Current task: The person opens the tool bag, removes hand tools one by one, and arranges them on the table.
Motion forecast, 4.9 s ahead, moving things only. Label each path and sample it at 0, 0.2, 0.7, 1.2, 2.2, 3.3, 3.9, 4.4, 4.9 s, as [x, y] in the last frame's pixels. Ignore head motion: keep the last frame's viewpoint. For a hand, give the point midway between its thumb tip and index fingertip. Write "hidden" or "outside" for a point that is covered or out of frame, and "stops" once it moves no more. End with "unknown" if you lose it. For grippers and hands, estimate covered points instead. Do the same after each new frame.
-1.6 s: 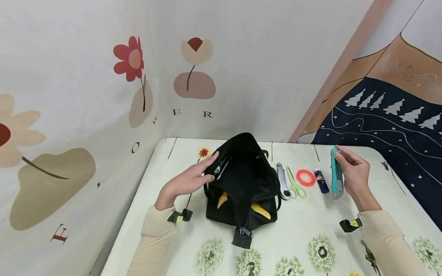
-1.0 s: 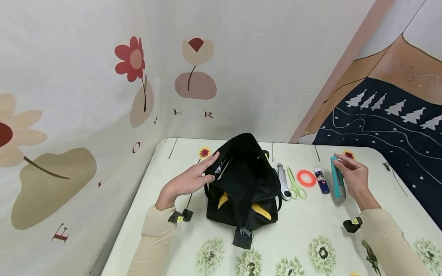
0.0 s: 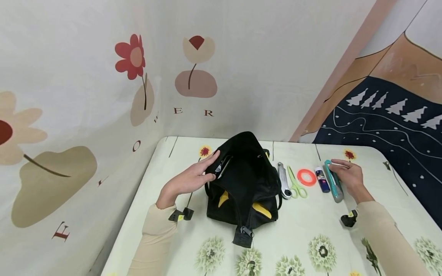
right hand: [327, 164] [325, 166] [327, 169] [327, 166] [292, 141] [236, 138] [225, 157] [224, 161] [221, 165]

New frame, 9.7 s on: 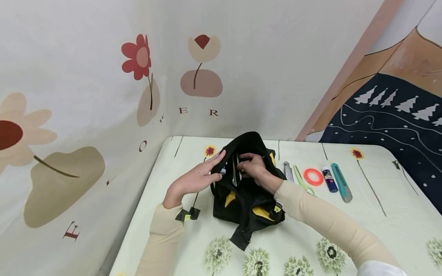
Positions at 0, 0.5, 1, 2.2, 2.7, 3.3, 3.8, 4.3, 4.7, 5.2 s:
black and silver utility knife: [235, 171] [240, 172] [243, 172] [257, 164] [272, 163] [294, 162] [310, 164] [336, 166] [345, 169] [354, 174]
right hand: [232, 162] [235, 163] [239, 164] [255, 157] [272, 155] [293, 154] [309, 157] [336, 159] [346, 163] [353, 169]

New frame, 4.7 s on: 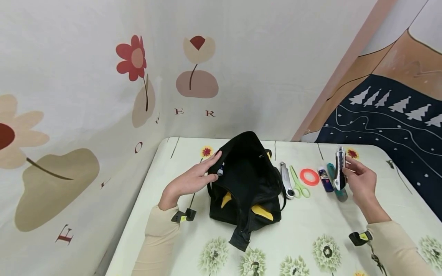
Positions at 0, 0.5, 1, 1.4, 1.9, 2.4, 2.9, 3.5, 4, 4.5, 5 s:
black and silver utility knife: [340, 169] [349, 173] [350, 178] [349, 180] stops
right hand: [341, 163] [348, 169] [352, 174] [350, 176] [351, 178] [355, 176] [355, 169] [341, 152] [290, 141] [255, 147] [231, 160]

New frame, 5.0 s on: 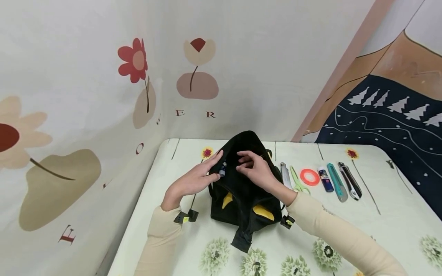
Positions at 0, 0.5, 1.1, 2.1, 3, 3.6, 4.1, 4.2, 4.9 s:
blue glue stick with white end: [223, 169] [223, 169] [235, 169] [240, 172] [238, 172] [238, 174] [237, 169] [237, 168] [244, 166]
right hand: [232, 160] [232, 164] [233, 165] [230, 171] [235, 182] [233, 175] [231, 168] [231, 166] [238, 158]

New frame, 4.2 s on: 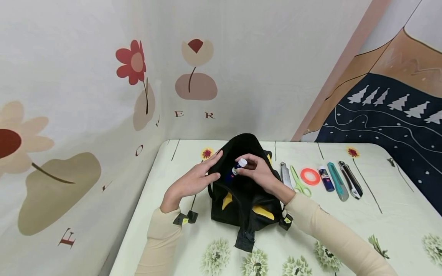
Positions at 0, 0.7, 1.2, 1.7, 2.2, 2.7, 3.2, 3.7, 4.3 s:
blue glue stick with white end: [236, 169] [242, 167] [262, 163] [292, 160] [324, 158] [350, 162] [361, 169] [363, 177] [361, 179]
right hand: [230, 167] [237, 159] [259, 149] [290, 147] [320, 144] [344, 148] [355, 156] [357, 167] [358, 168]

